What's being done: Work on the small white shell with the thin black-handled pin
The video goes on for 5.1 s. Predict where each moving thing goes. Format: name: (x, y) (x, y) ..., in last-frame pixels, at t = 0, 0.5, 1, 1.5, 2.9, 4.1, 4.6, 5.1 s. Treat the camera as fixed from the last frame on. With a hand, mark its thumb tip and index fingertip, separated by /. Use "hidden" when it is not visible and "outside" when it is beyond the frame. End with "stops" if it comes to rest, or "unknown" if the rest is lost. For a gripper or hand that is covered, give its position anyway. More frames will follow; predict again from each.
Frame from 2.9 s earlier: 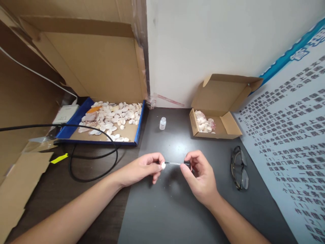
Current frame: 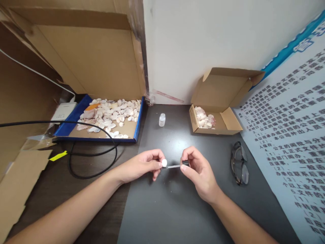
thin black-handled pin brush: (178, 165) (178, 164) (178, 163) (177, 165) (177, 162) (183, 161) (183, 160) (175, 159)
right hand: (179, 166)/(183, 163) (179, 166)/(183, 164) (178, 165)/(183, 164) (178, 165)/(182, 164) (178, 161)/(184, 161) (186, 157)/(191, 157) (187, 159)/(195, 157) (177, 159)/(185, 156)

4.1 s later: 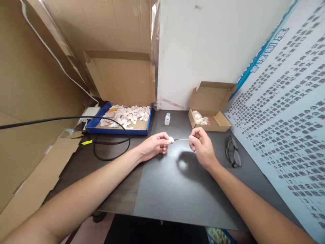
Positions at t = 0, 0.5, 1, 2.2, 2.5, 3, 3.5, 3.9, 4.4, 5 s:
right hand: (188, 136)/(192, 137) (189, 136)/(195, 136) (182, 139)/(187, 137) (187, 139)/(192, 136) (188, 138)/(192, 136) (188, 138)/(193, 135) (187, 140)/(190, 137) stops

